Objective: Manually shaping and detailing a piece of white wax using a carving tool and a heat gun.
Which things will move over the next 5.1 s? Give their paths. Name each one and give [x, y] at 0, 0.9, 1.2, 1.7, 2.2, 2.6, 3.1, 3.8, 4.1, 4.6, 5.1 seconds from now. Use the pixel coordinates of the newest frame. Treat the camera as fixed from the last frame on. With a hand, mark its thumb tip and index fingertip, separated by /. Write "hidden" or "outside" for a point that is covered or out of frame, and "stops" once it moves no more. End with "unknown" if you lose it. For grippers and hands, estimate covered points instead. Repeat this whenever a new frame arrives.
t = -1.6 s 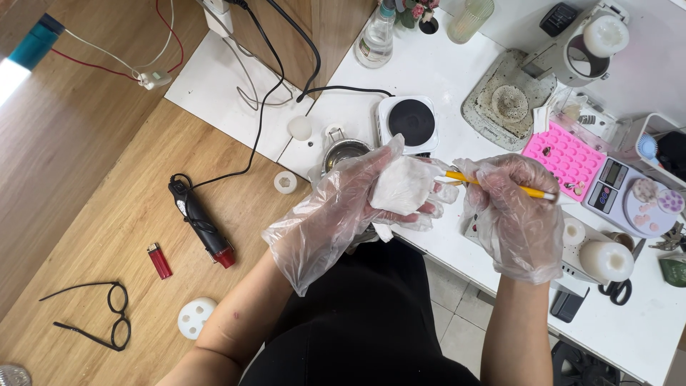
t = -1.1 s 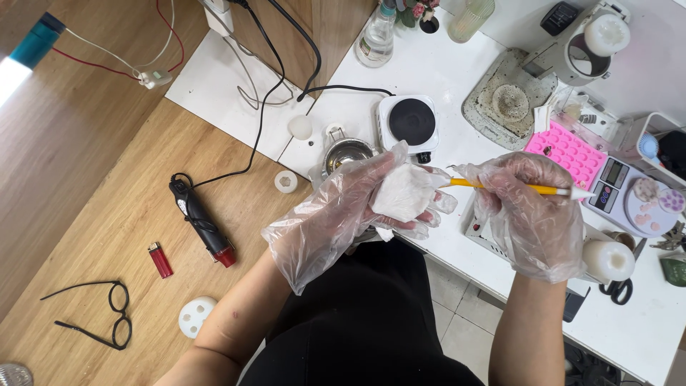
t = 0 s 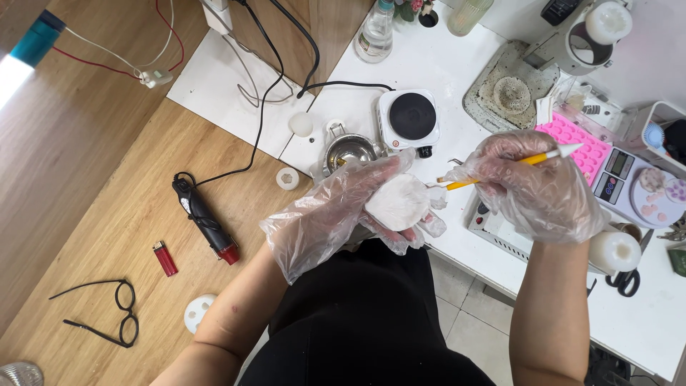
yellow carving tool with white tip: [512, 165] [485, 173] [490, 171] [499, 176] [500, 178] [485, 186] [484, 196] [452, 205] [450, 201] [443, 199] [456, 197]
white petal-shaped mold: [398, 203] [399, 187] [395, 180] [393, 175] [393, 173] [391, 170] [388, 162] [375, 146] [376, 148] [379, 149] [386, 152]
thin white wax petal: [400, 202] [401, 185] [397, 178] [395, 173] [395, 171] [393, 168] [390, 160] [377, 144] [379, 146] [381, 147] [388, 150]
left hand: [390, 167]/[412, 166] [393, 149]/[421, 168] [381, 140]/[416, 159] [373, 139]/[408, 148] [371, 137]/[412, 150] [369, 138]/[408, 147] [362, 133]/[406, 136] [339, 127]/[380, 109] [341, 131]/[377, 112] [339, 128]/[380, 110] [348, 127]/[388, 112]
right hand: [487, 166]/[484, 173] [461, 170]/[460, 180] [464, 165]/[463, 176] [470, 171]/[468, 181] [469, 171]/[466, 180] [466, 173]/[463, 184] [465, 181]/[468, 190] [447, 190]/[439, 195] [452, 184]/[442, 191] [441, 181]/[432, 188] [454, 179]/[443, 186]

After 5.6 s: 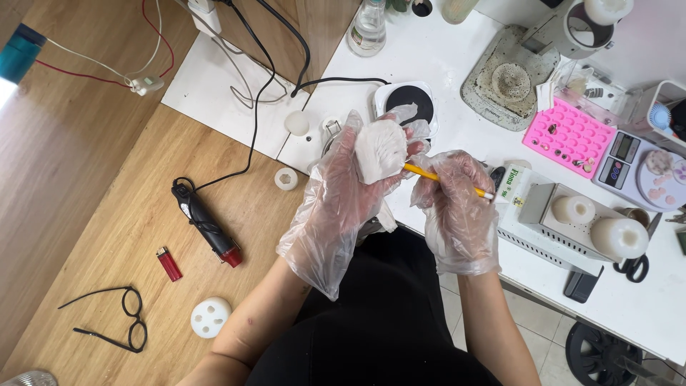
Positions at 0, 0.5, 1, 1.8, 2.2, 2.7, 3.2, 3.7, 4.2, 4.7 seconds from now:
yellow carving tool with white tip: [450, 182] [451, 180] [451, 175] [462, 172] [463, 170] [462, 169] [455, 174] [431, 187] [425, 187] [425, 184]
white petal-shaped mold: [381, 151] [386, 154] [381, 151] [392, 163] [394, 163] [393, 164] [387, 154] [383, 146] [378, 144] [381, 139]
thin white wax petal: [383, 149] [388, 150] [384, 148] [395, 159] [397, 160] [397, 161] [389, 151] [385, 143] [381, 140] [382, 137]
left hand: [344, 123]/[393, 118] [354, 125]/[404, 124] [351, 124]/[402, 121] [363, 133]/[408, 136] [366, 135]/[404, 137] [367, 133]/[408, 137] [359, 128]/[403, 131] [348, 133]/[387, 114] [343, 126]/[384, 108] [339, 125]/[382, 106]
right hand: [445, 162]/[434, 173] [442, 162]/[437, 167] [443, 162]/[438, 162] [451, 156]/[458, 172] [449, 157]/[455, 174] [449, 154]/[456, 171] [437, 166]/[445, 178] [425, 166]/[424, 179] [419, 167]/[418, 180] [420, 165]/[420, 180]

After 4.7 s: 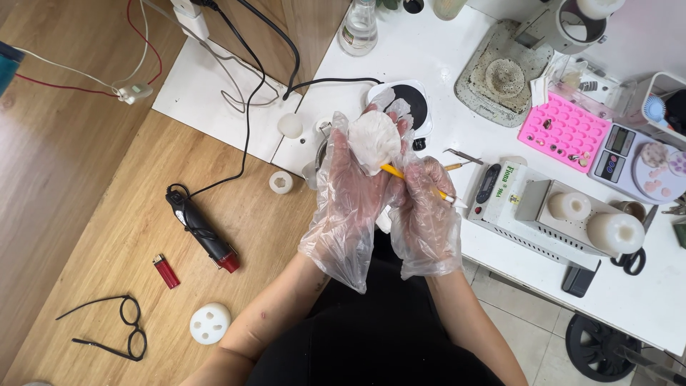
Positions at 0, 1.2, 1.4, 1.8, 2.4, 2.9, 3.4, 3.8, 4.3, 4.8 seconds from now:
yellow carving tool with white tip: [420, 186] [444, 187] stops
white petal-shaped mold: [374, 142] [368, 147] [402, 158] [461, 168] [559, 184] [555, 171] [483, 160] [451, 156] hidden hidden
thin white wax petal: [375, 139] [371, 145] [406, 155] [462, 165] [544, 180] [563, 175] [654, 201] outside outside outside
left hand: [331, 129]/[374, 108] [336, 122]/[369, 112] [378, 132]/[401, 119] [508, 174]/[511, 140] [567, 174]/[546, 134] [544, 148]/[548, 122] [474, 136]/[485, 134] [461, 142]/[456, 147] [475, 147]/[459, 132] [484, 154]/[479, 147]
right hand: [414, 167]/[415, 182] [436, 199]/[445, 181] [447, 183]/[447, 168] [499, 189]/[474, 174] [549, 195]/[546, 187] [579, 193]/[567, 176] outside/[657, 197] outside outside outside

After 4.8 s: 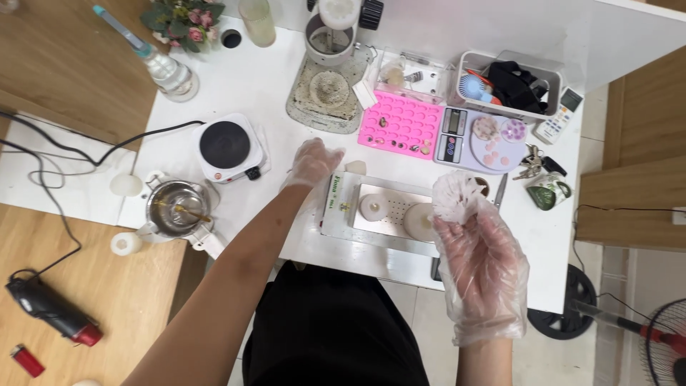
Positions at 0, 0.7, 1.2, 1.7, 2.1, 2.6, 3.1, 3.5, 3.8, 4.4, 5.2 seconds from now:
white petal-shaped mold: hidden [312, 133] [211, 175] [153, 182] [146, 173] [141, 171] [158, 177] [160, 188] [164, 193] [151, 200] [149, 205]
thin white wax petal: [456, 196] [433, 184] [212, 180] [134, 180] [139, 169] [144, 168] [157, 176] [155, 186] [165, 190] [142, 199] [144, 203]
left hand: [334, 155]/[332, 149] [303, 119]/[309, 123] [162, 163]/[209, 139] [104, 165]/[153, 145] [104, 153]/[150, 136] [91, 149]/[143, 135] [110, 153]/[159, 139] [121, 155]/[168, 150] [129, 158]/[173, 155] [121, 166]/[168, 161] [118, 168]/[164, 160]
right hand: [488, 219]/[473, 195] [461, 196]/[447, 179] [227, 176]/[228, 166] [136, 179]/[145, 166] [132, 169]/[141, 139] [168, 173]/[189, 153] [172, 185]/[179, 168] [151, 188]/[176, 148] [158, 183]/[199, 150] [116, 189]/[154, 161] [126, 196]/[163, 154]

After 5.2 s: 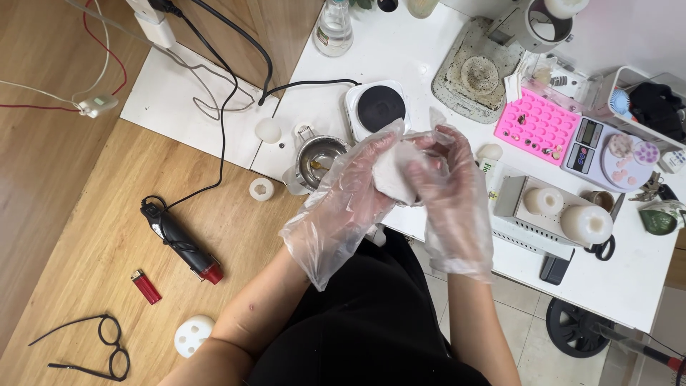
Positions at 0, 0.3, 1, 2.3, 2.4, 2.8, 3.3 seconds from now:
white petal-shaped mold: [397, 174] [394, 175] [324, 165] [270, 166] [285, 163] [307, 162] [300, 159]
thin white wax petal: [399, 172] [396, 173] [324, 163] [270, 165] [285, 162] [308, 160] [301, 158]
long gold spoon: [324, 167] [324, 167] hidden [341, 163] [337, 161] stops
left hand: [388, 132]/[416, 132] [387, 138]/[411, 140] [296, 135]/[344, 136] [236, 148]/[268, 150] [251, 141]/[282, 145] [275, 140]/[301, 138] [269, 141]/[295, 134]
right hand: [407, 163]/[433, 126] [413, 157]/[436, 129] [423, 133]/[421, 129] [370, 172]/[370, 179] [372, 172]/[373, 181] [370, 176]/[376, 186] [378, 175]/[380, 184]

